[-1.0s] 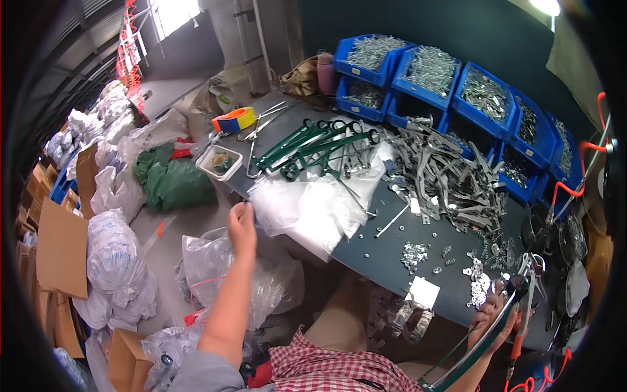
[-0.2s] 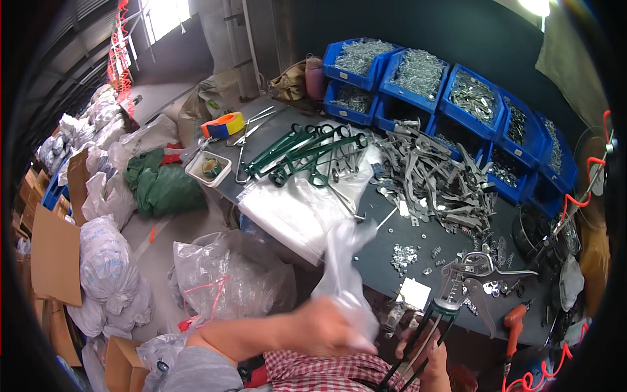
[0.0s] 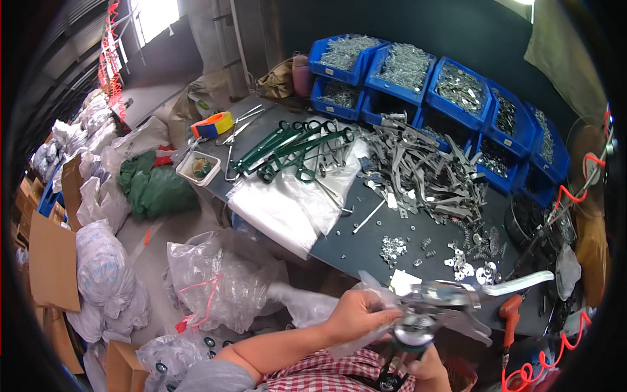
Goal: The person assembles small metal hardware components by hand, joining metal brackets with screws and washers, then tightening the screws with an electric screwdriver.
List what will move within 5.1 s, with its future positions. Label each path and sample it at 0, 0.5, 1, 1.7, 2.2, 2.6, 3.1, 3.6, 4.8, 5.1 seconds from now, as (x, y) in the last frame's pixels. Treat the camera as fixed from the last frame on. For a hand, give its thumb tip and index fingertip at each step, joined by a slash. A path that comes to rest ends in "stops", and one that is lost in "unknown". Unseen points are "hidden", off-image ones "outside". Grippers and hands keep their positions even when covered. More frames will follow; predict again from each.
green and silver caulking gun: (416, 321) (406, 307) (333, 304) (332, 293) (271, 289) (158, 363) hidden hidden hidden hidden
clear plastic sleeve bag: (321, 309) (347, 303) (311, 249) (310, 229) (261, 264) (154, 359) hidden hidden hidden hidden
cast metal gun handle with round disc: hidden hidden hidden hidden hidden hidden (346, 150) (346, 150) (348, 271) (379, 261)
left hand: (392, 314)/(392, 310) (334, 272)/(342, 274) (340, 270)/(338, 267) (306, 312)/(297, 315) (297, 343)/(273, 314) (166, 384)/(158, 391) (247, 241)/(241, 228) (321, 163)/(322, 159) (341, 280)/(350, 267) (379, 284)/(381, 269)
right hand: (408, 361)/(391, 324) (401, 352)/(389, 334) (334, 331)/(347, 307) (344, 267)/(315, 285) (276, 320)/(268, 299) (313, 341)/(303, 322) (362, 310)/(363, 296) (365, 309)/(365, 301) (404, 277)/(404, 267) (388, 290)/(393, 280)

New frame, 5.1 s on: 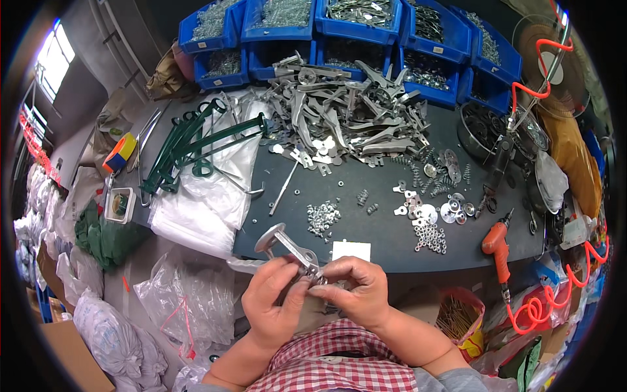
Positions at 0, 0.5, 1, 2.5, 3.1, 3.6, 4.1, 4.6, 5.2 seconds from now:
cast metal gun handle with round disc: (296, 253) (272, 258) (262, 266) (256, 279) (265, 285) (273, 273) (292, 271) (295, 270) (289, 303)
small coil spring: (317, 278) (292, 284) (309, 286) (259, 305) (268, 305) (274, 296) hidden hidden hidden
flat metal release lever plate: hidden hidden hidden hidden (323, 184) (321, 205) (308, 325) (304, 310) hidden
left hand: (301, 284)/(295, 267) (274, 287)/(265, 272) (241, 274)/(265, 275) (255, 304)/(258, 288) (261, 306)/(266, 293) (265, 298)/(273, 284) (294, 306)/(295, 287) (295, 294)/(298, 279) (287, 326)/(292, 293)
right hand: (315, 289)/(318, 274) (296, 298)/(298, 287) (312, 295)/(312, 289) (310, 172)/(321, 163) (338, 186)/(338, 180) (320, 216)/(319, 201) (322, 349)/(322, 344) (318, 316)/(323, 316) (411, 227)/(414, 214)

